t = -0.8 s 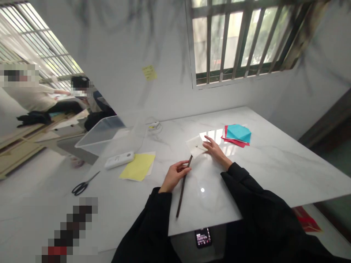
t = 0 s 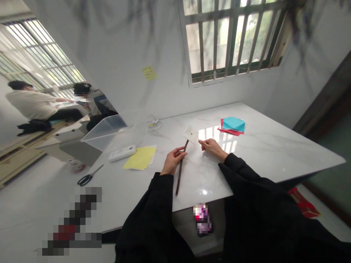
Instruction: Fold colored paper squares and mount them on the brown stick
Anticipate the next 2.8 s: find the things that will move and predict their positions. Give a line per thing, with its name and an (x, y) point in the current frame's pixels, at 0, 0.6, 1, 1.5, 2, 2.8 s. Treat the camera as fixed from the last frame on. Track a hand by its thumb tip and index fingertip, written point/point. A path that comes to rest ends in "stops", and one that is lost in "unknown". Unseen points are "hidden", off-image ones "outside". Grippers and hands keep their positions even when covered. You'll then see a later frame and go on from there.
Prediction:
white paper pinwheel on brown stick: (184, 153) (184, 153) (184, 153) (185, 152) (186, 153) (181, 145)
left hand: (188, 153)/(186, 148) (188, 153)/(186, 148) (188, 153)/(186, 148) (189, 153)/(187, 148) (190, 154)/(189, 148) (184, 146)/(182, 142)
right hand: (199, 140)/(201, 150) (201, 138)/(203, 149) (199, 140)/(199, 143) (204, 136)/(204, 137) (202, 137)/(202, 140) (196, 142)/(196, 149)

